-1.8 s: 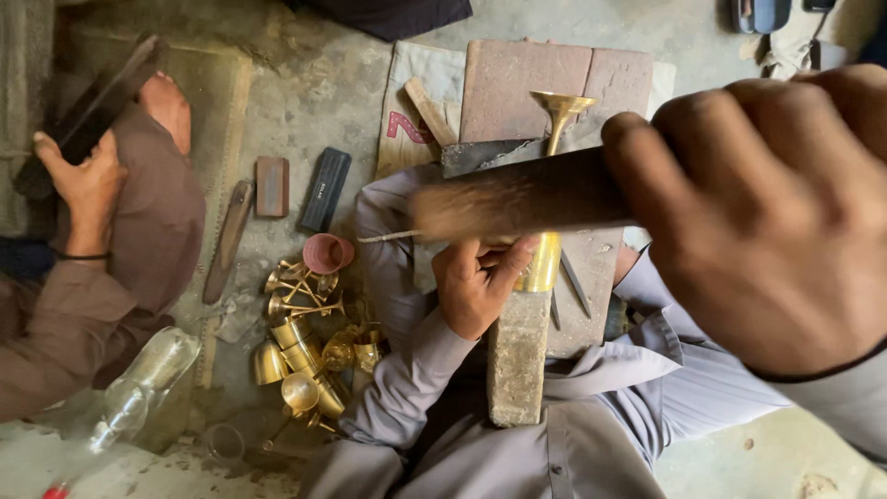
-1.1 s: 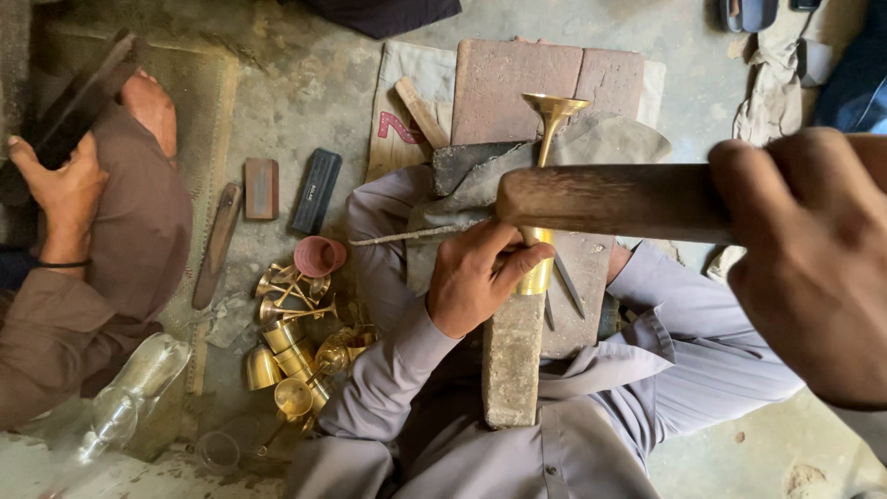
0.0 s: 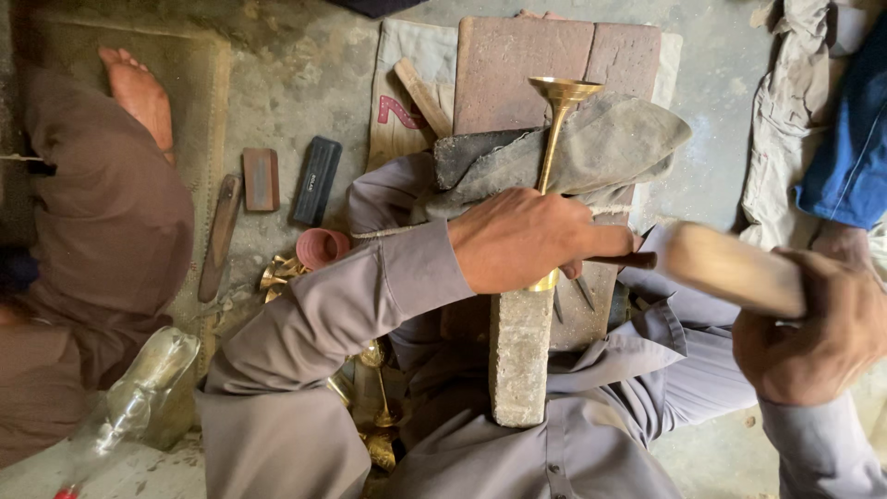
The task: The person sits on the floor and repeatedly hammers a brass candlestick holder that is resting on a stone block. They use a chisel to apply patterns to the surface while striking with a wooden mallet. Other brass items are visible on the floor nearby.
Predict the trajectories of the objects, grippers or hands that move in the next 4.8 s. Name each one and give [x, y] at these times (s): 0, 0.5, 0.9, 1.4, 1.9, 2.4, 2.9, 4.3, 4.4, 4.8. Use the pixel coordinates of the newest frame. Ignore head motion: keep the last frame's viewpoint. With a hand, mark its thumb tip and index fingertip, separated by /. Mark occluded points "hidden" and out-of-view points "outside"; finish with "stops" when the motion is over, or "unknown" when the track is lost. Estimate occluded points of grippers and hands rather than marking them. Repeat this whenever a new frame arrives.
wooden mallet bar: [741, 274] [768, 183] [657, 203] [689, 198] [803, 234] [754, 282] [675, 230] [656, 134] [647, 99] [651, 98]
small metal chisel: [617, 258] [568, 217] [507, 244] [507, 238] [597, 233] [556, 226] hidden [534, 195] stops
left hand: [581, 240]/[634, 235] [567, 253]/[573, 198] [551, 250]/[526, 223] [552, 245]/[528, 219] [588, 258]/[605, 218] [571, 236]/[569, 208] [541, 241]/[518, 212] [565, 211]/[531, 212] stops
right hand: [777, 290]/[788, 260] [793, 240]/[785, 183] [776, 246]/[756, 180] [800, 259]/[803, 160] [789, 282]/[810, 240] [772, 318]/[788, 299] [765, 257]/[793, 197] [773, 126]/[765, 86] [783, 131]/[786, 89] [780, 154]/[792, 105]

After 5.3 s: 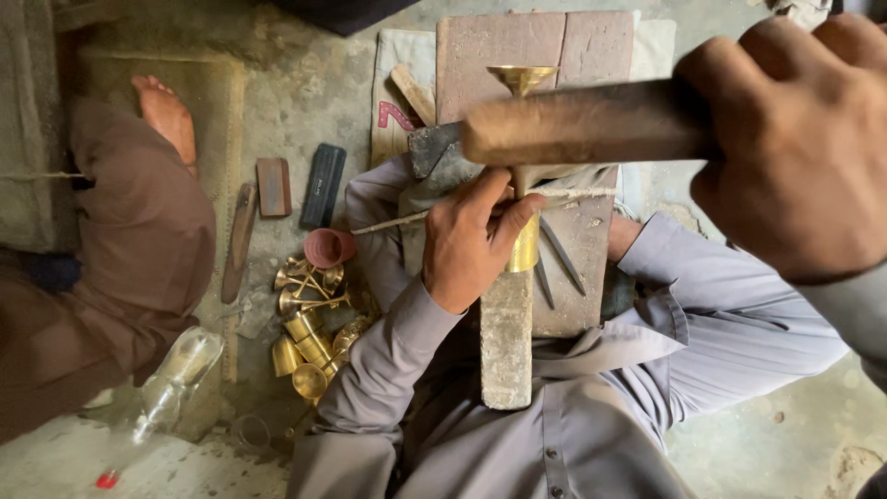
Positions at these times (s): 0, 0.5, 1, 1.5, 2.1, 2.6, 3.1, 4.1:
wooden mallet bar: [610, 123] [654, 91] [664, 142] [731, 177] [757, 155] [697, 194] [680, 200] [691, 144]
small metal chisel: [520, 187] [525, 187] [540, 187] [536, 173] [568, 188] [579, 197] [570, 200] [550, 209]
left hand: [543, 199]/[510, 193] [545, 208]/[516, 196] [551, 215]/[529, 189] [562, 191]/[543, 169] [561, 216]/[559, 174] [565, 227]/[578, 183] [560, 230]/[569, 189] [545, 239]/[539, 204]
right hand: [713, 135]/[697, 85] [734, 139]/[729, 91] [762, 180]/[743, 134] [742, 233]/[762, 184] [707, 228]/[772, 209] [697, 265]/[741, 222] [708, 267]/[723, 230] [645, 230]/[694, 199]

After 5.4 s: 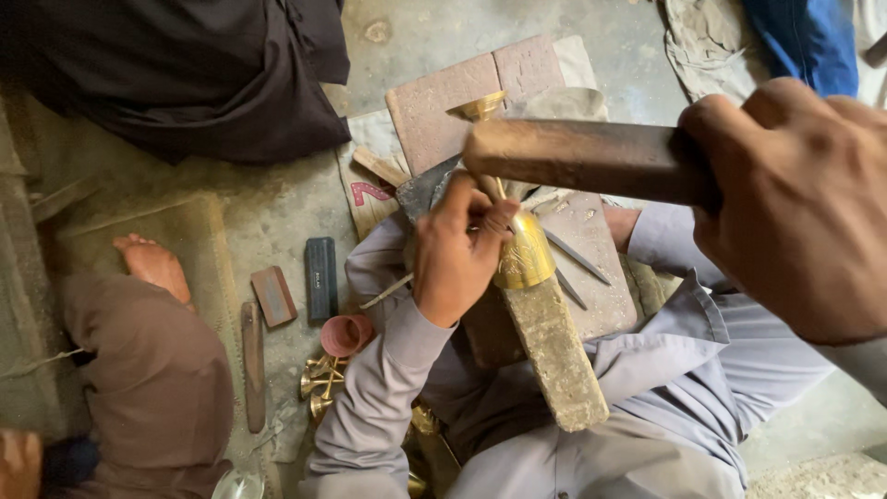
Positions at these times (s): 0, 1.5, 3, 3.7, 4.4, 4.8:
wooden mallet bar: [603, 161] [613, 134] [634, 99] [605, 122] [788, 148] [766, 235]
small metal chisel: [495, 194] [521, 189] [526, 179] [519, 192] [464, 199] [496, 185]
left hand: [515, 200]/[492, 200] [542, 215]/[515, 187] [543, 207]/[520, 178] [540, 216]/[516, 189] [492, 208]/[478, 210] [531, 196]/[504, 180]
right hand: [701, 172]/[699, 128] [716, 137]/[674, 93] [688, 148]/[672, 103] [693, 122]/[661, 84] [744, 226]/[783, 165] [740, 293]/[759, 272]

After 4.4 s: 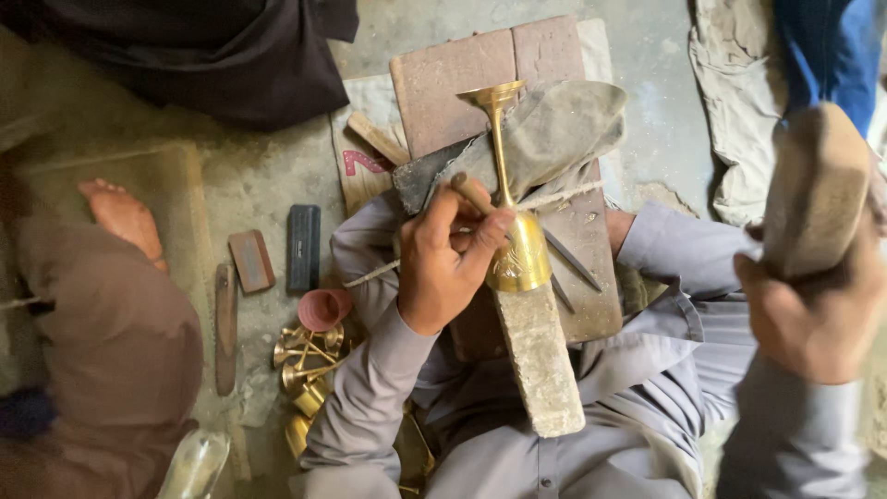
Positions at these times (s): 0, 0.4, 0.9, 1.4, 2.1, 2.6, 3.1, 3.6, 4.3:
wooden mallet bar: [815, 194] [763, 265] [723, 121] [674, 150] [640, 257] [701, 222] [680, 165] [648, 123] [749, 113]
small metal chisel: [475, 198] [511, 189] [540, 184] [575, 181] [602, 218] [596, 197] [589, 186] [551, 190] [539, 200]
left hand: [503, 213]/[487, 211] [546, 207]/[519, 184] [560, 204]/[530, 181] [580, 212]/[563, 181] [612, 225]/[611, 217] [574, 230]/[585, 194] [571, 215]/[583, 181] [571, 213]/[541, 189] [562, 216]/[527, 195]
right hand: [752, 265]/[806, 211] [725, 318]/[747, 300] [739, 175]/[770, 141] [727, 160]/[717, 125] [645, 292]/[656, 267] [672, 271]/[687, 244] [676, 214]/[681, 180] [734, 149]/[727, 107] [769, 138]/[803, 87]

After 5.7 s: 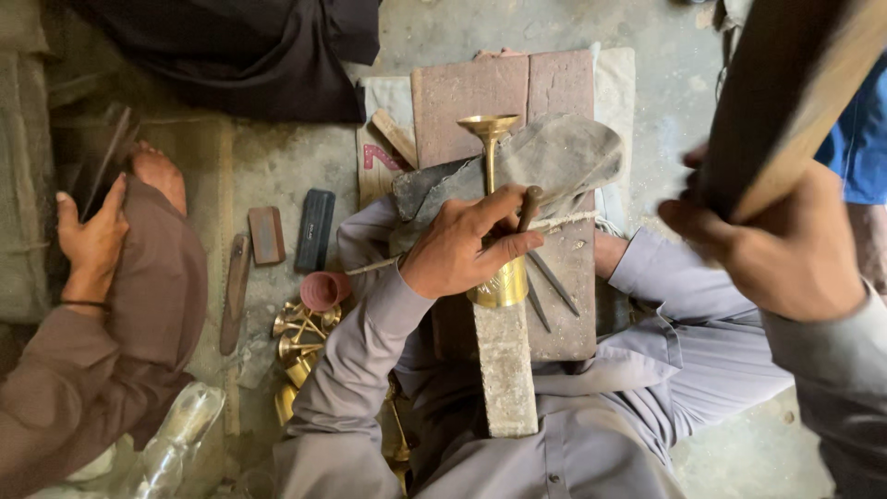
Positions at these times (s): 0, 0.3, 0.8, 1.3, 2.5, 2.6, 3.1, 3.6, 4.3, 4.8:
wooden mallet bar: [790, 97] [650, 74] [610, 108] [596, 136] [596, 106] [578, 168] [590, 200] [720, 136] [617, 152] [665, 110]
small metal chisel: [527, 213] [526, 207] [526, 202] [526, 201] [514, 203] [511, 208] [478, 215] [537, 231] [543, 227] [544, 226]
left hand: [538, 241]/[524, 208] [538, 237]/[524, 207] [533, 234]/[522, 203] [537, 232]/[531, 199] [527, 228]/[521, 202] [527, 231]/[523, 202] [508, 211]/[501, 207] [551, 245]/[541, 211] [554, 243]/[543, 217] [555, 244]/[544, 219]
right hand: [664, 220]/[687, 194] [632, 181]/[642, 142] [661, 174]/[666, 133] [665, 186]/[671, 137] [656, 188]/[664, 147] [672, 186]/[675, 150] [680, 251]/[693, 210] [679, 266]/[711, 212] [649, 223]/[682, 178] [675, 226]/[682, 177]

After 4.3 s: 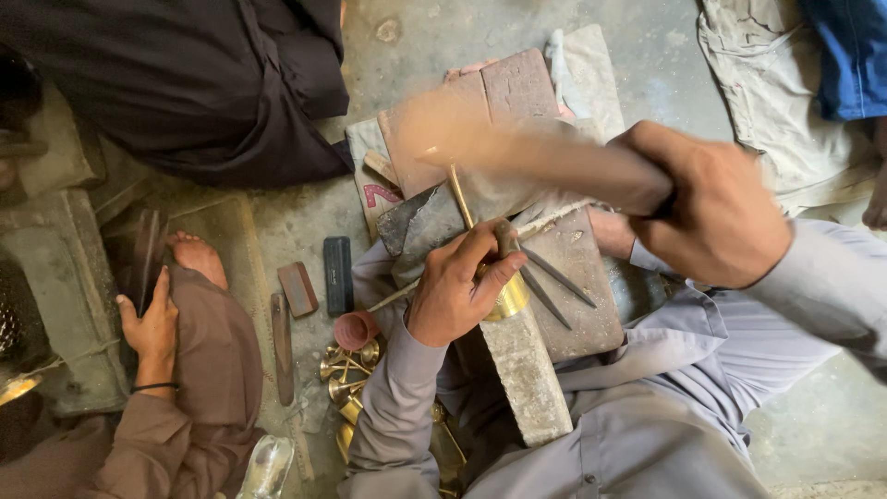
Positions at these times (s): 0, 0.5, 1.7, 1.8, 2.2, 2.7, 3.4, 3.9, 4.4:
wooden mallet bar: [554, 158] [592, 106] [561, 170] [542, 213] [529, 216] [522, 219] [618, 98] [534, 151] [522, 208]
small metal chisel: [506, 243] [506, 242] [503, 252] [503, 257] stops
left hand: [519, 257]/[505, 233] [519, 258]/[507, 235] [519, 268]/[509, 239] [522, 270]/[508, 244] [519, 269]/[507, 238] [517, 271]/[509, 236] [514, 275]/[507, 241] stops
right hand: [602, 219]/[624, 169] [632, 215]/[627, 167] [627, 210]/[628, 174] [628, 210]/[634, 175] [595, 236]/[627, 186] [621, 208]/[612, 177] [618, 213]/[597, 170] [598, 203]/[608, 164] [620, 202]/[613, 174]

